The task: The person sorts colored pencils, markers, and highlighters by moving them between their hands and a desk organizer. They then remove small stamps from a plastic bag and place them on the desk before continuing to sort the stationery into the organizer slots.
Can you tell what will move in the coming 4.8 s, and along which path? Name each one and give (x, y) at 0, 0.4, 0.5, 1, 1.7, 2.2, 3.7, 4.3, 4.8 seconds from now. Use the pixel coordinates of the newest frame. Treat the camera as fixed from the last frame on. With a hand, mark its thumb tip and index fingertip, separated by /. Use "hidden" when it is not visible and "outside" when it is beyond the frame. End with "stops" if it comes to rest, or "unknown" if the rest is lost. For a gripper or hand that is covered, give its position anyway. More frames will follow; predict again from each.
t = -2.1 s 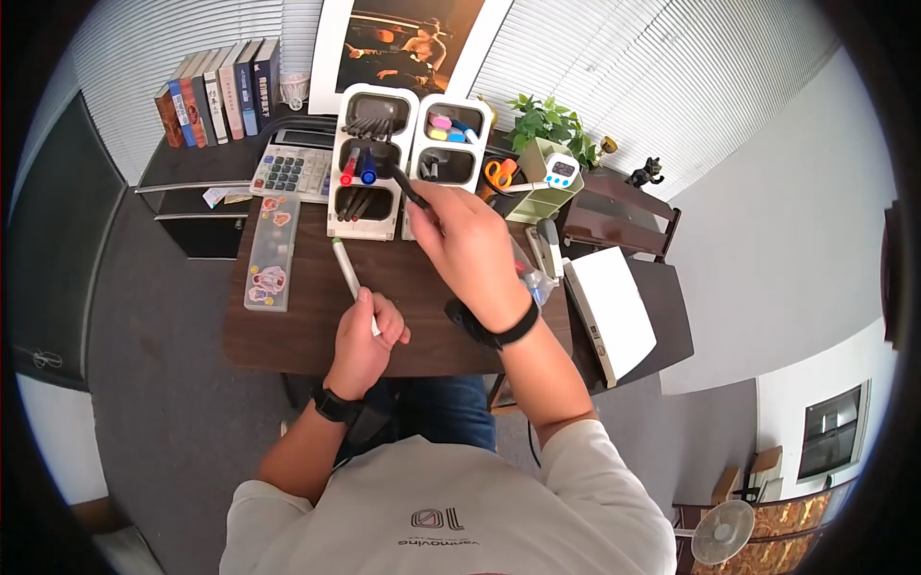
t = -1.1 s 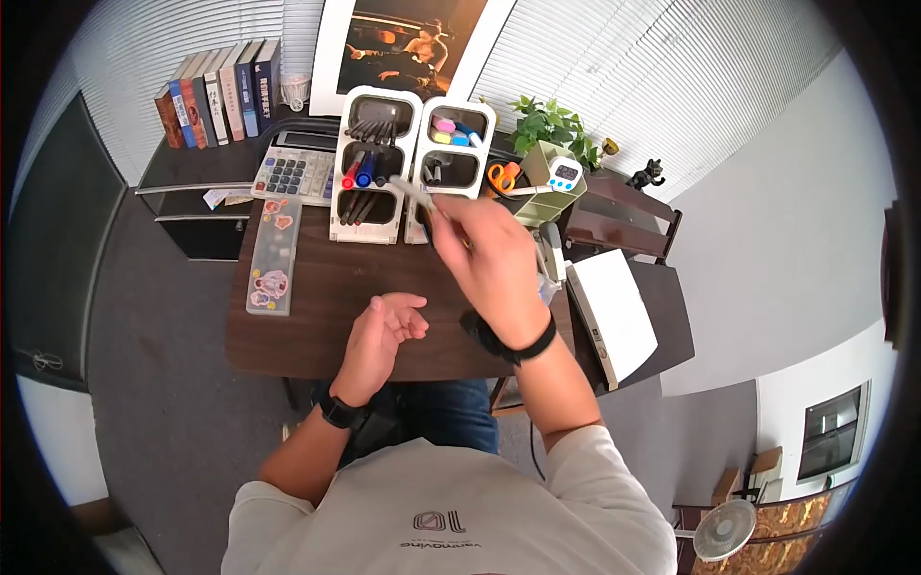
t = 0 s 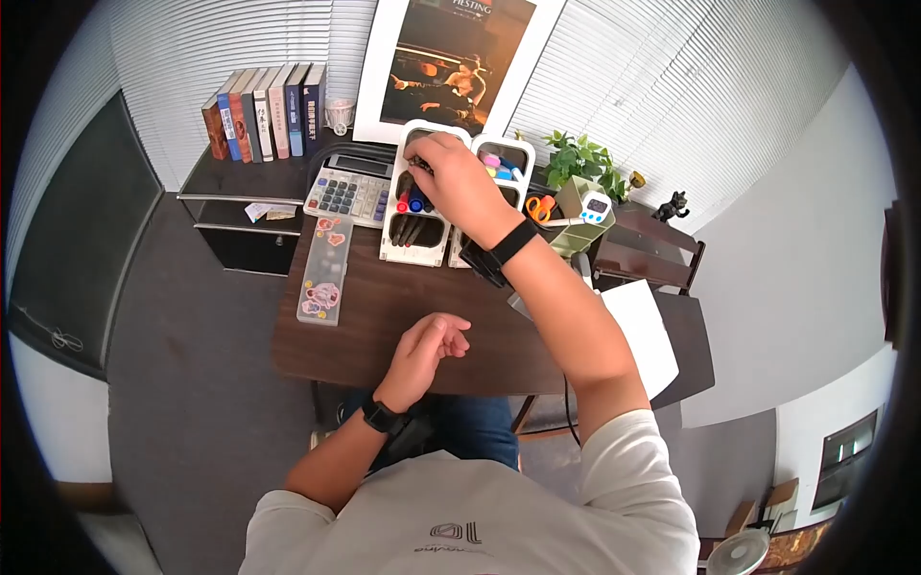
bunch of dark pencils: (420, 161) (430, 155) (447, 155) (463, 284) (517, 299) (506, 296) (522, 326) (490, 314) (478, 291)
left hand: (440, 318)/(466, 326) (439, 317)/(465, 323) (435, 316)/(464, 320) (491, 272)/(491, 295) (519, 316)/(518, 296) (518, 318)/(513, 288) (507, 342)/(527, 298) (516, 319)/(522, 318) (486, 279)/(494, 288)
right hand: (413, 168)/(411, 157) (438, 170)/(434, 158) (463, 182)/(459, 166) (501, 372)/(511, 353) (521, 295)/(519, 284) (492, 275)/(490, 272) (511, 306)/(509, 305) (484, 329)/(488, 302) (487, 331)/(499, 310)

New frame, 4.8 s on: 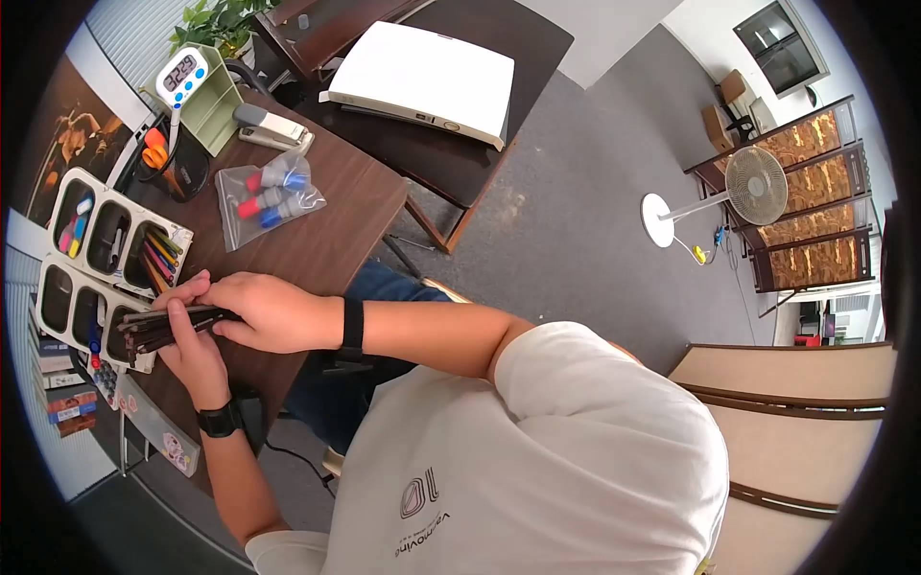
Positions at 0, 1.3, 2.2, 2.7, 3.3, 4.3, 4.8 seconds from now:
bunch of dark pencils: (176, 325) (182, 321) (174, 320) (139, 349) (141, 341) (132, 355) (139, 346)
dark pencil: hidden hidden (191, 291) (71, 298) (66, 315) stops
left hand: (169, 302)/(187, 290) (199, 305)/(199, 305) (191, 309)/(186, 315) (118, 330)/(138, 322) (125, 331)/(149, 306) (110, 338)/(131, 317) (118, 330)/(144, 309)
right hand: (224, 334)/(205, 305) (218, 329)/(208, 315) (210, 272)/(197, 258) (73, 338)/(59, 323) (196, 332)/(197, 316) (66, 363)/(39, 343) unknown

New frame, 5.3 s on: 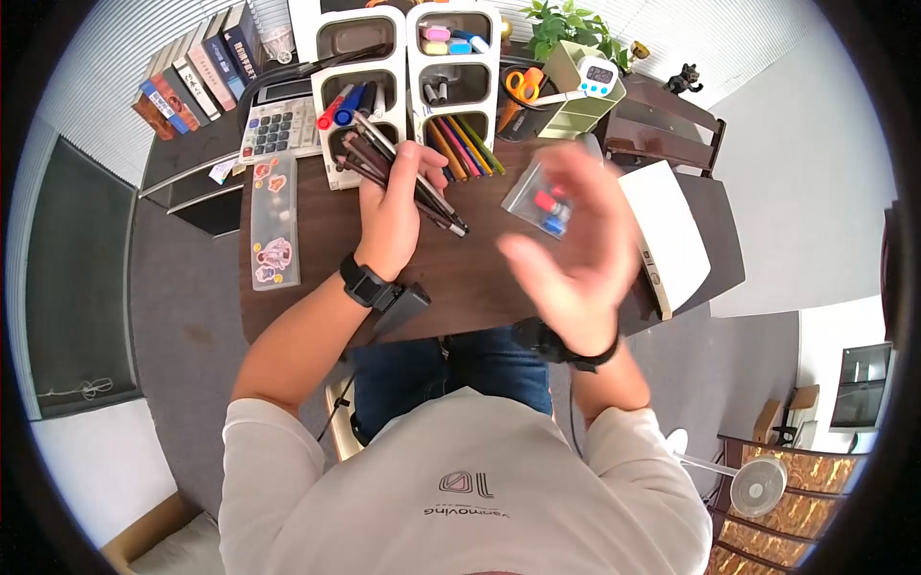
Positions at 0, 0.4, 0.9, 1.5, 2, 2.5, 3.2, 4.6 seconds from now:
bunch of dark pencils: (401, 178) (408, 186) (408, 187) (393, 181) (406, 192) (394, 186) (404, 190) (408, 197)
dark pencil: hidden (433, 171) (362, 52) (351, 63) (351, 63) (351, 63) (351, 63) hidden
dark pencil: hidden (414, 199) (409, 199) (398, 192) (430, 185) (365, 51) hidden hidden
left hand: (405, 143)/(440, 165) (416, 148)/(451, 169) (417, 148)/(449, 171) (388, 137)/(425, 159) (424, 162)/(438, 186) (396, 142)/(420, 174) (397, 153)/(442, 171) (397, 162)/(456, 183)
right hand: (498, 248)/(570, 151) (485, 226)/(487, 203) (403, 57)/(406, 43) (393, 105)/(386, 73) (481, 191)/(488, 177) (393, 78)/(384, 42) (468, 243)/(475, 224) (535, 204)/(540, 175)

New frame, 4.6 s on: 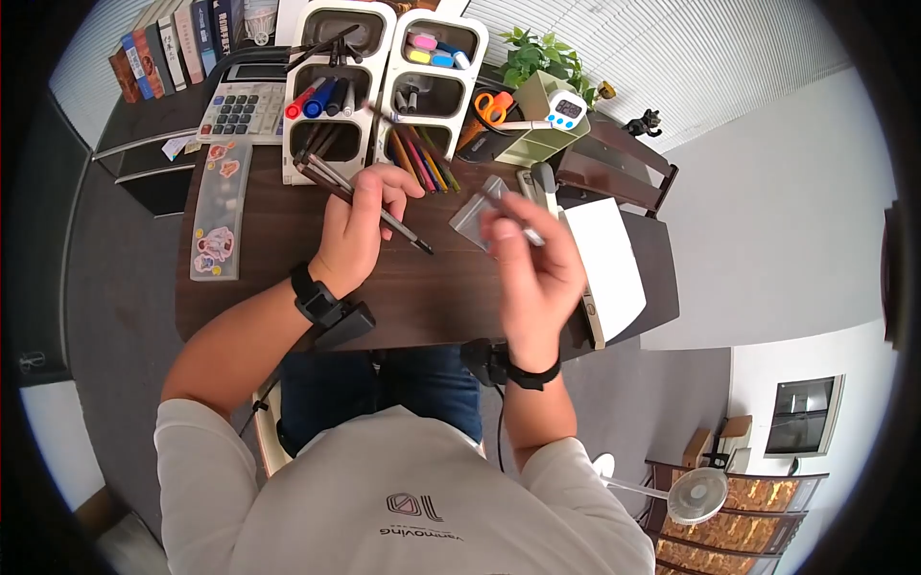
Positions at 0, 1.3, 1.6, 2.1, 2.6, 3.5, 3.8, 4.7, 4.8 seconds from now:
bunch of dark pencils: (363, 203) hidden hidden hidden (333, 48) stops
dark pencil: (458, 175) (359, 52) (359, 52) (359, 52) hidden hidden hidden hidden hidden
dark pencil: hidden (444, 204) (463, 63) hidden hidden hidden hidden hidden hidden
dark brown pencil: hidden (369, 209) (363, 204) (344, 185) (596, 230) hidden hidden hidden hidden
clear plastic bag: (478, 216) (478, 216) (478, 216) (478, 216) (478, 216) (478, 216) (478, 216) (548, 257) (530, 257)
red stamp: (517, 222) (517, 222) (517, 222) (517, 222) (517, 222) (517, 222) (517, 222) (504, 231) (494, 232)
red stamp: (501, 231) (501, 231) (501, 231) (501, 231) (501, 231) (501, 231) (501, 231) (485, 244) (476, 244)
blue stamp: (507, 255) (507, 255) (507, 255) (507, 255) (507, 255) (507, 255) (507, 255) (499, 263) (488, 264)
left hand: (361, 165)/(413, 195) (380, 172)/(409, 205) (384, 169)/(404, 205) (356, 146)/(391, 179) (455, 263)/(435, 264) (435, 220)/(422, 235) (433, 221)/(425, 239) (468, 246)/(468, 223) (472, 238)/(464, 222)
right hand: (493, 226)/(502, 198) (484, 238)/(496, 222) (490, 101)/(501, 74) (411, 202)/(416, 172) (613, 298)/(640, 280) (497, 162)/(501, 142) (508, 271)/(504, 260) (519, 284)/(531, 267) (522, 285)/(530, 272)

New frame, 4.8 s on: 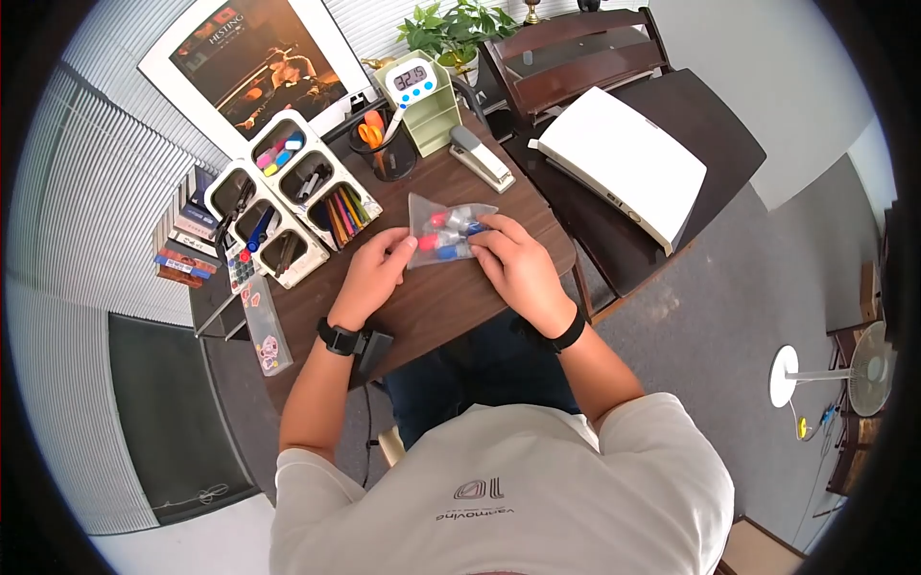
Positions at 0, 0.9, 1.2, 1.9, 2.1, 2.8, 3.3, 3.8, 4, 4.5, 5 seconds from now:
clear plastic bag: (449, 231) (417, 266) (399, 264) (393, 239) (395, 240) (393, 240) (395, 241) (393, 239) (392, 240) (390, 242) (387, 246)
left hand: (411, 245)/(408, 233) (403, 271)/(408, 272) (410, 287)/(411, 288) (407, 279)/(408, 273) (407, 275)/(408, 270) (408, 274)/(412, 269) (412, 277)/(415, 269) (406, 276)/(409, 269) (410, 280)/(411, 266) (408, 278)/(412, 260) (405, 283)/(411, 270)
right hand: (477, 255)/(476, 240) (475, 247)/(473, 237) (439, 302)/(441, 286) (413, 290)/(415, 280) (413, 286)/(415, 276) (419, 284)/(421, 270) (421, 281)/(423, 271) (417, 284)/(420, 273) (417, 285)/(419, 276) stops

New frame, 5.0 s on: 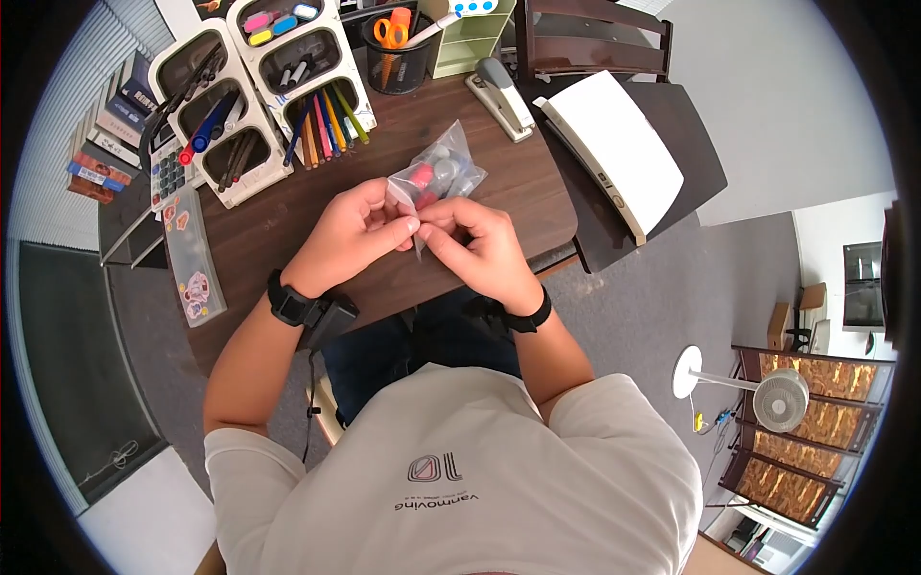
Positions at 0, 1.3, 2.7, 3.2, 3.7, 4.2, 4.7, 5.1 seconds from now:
clear plastic bag: (435, 174) (431, 182) (459, 178) (448, 172) (520, 157) (421, 230) (290, 185) (327, 196)
red stamp: hidden hidden (455, 161) (445, 162) (433, 163) stops
red stamp: hidden hidden (436, 190) (424, 206) (411, 222) stops
blue stamp: hidden hidden hidden hidden (396, 189) (396, 189) (396, 189) (413, 269)
blue stamp: hidden hidden (454, 206) (418, 207) (424, 209) (424, 209) (424, 209) (444, 225)
left hand: (409, 222)/(415, 206) (376, 212)/(376, 209) (385, 178)/(398, 173) (377, 180)/(393, 179) (394, 208)/(397, 169) (422, 270)/(406, 153) (297, 190)/(289, 136) (349, 216)/(336, 149)
right hand: (426, 229)/(423, 222) (458, 214)/(460, 218) (533, 181)/(518, 170) (492, 183)/(481, 166) (576, 183)/(567, 168) (480, 227)/(466, 206) (399, 299)/(390, 289) (417, 291)/(405, 259)

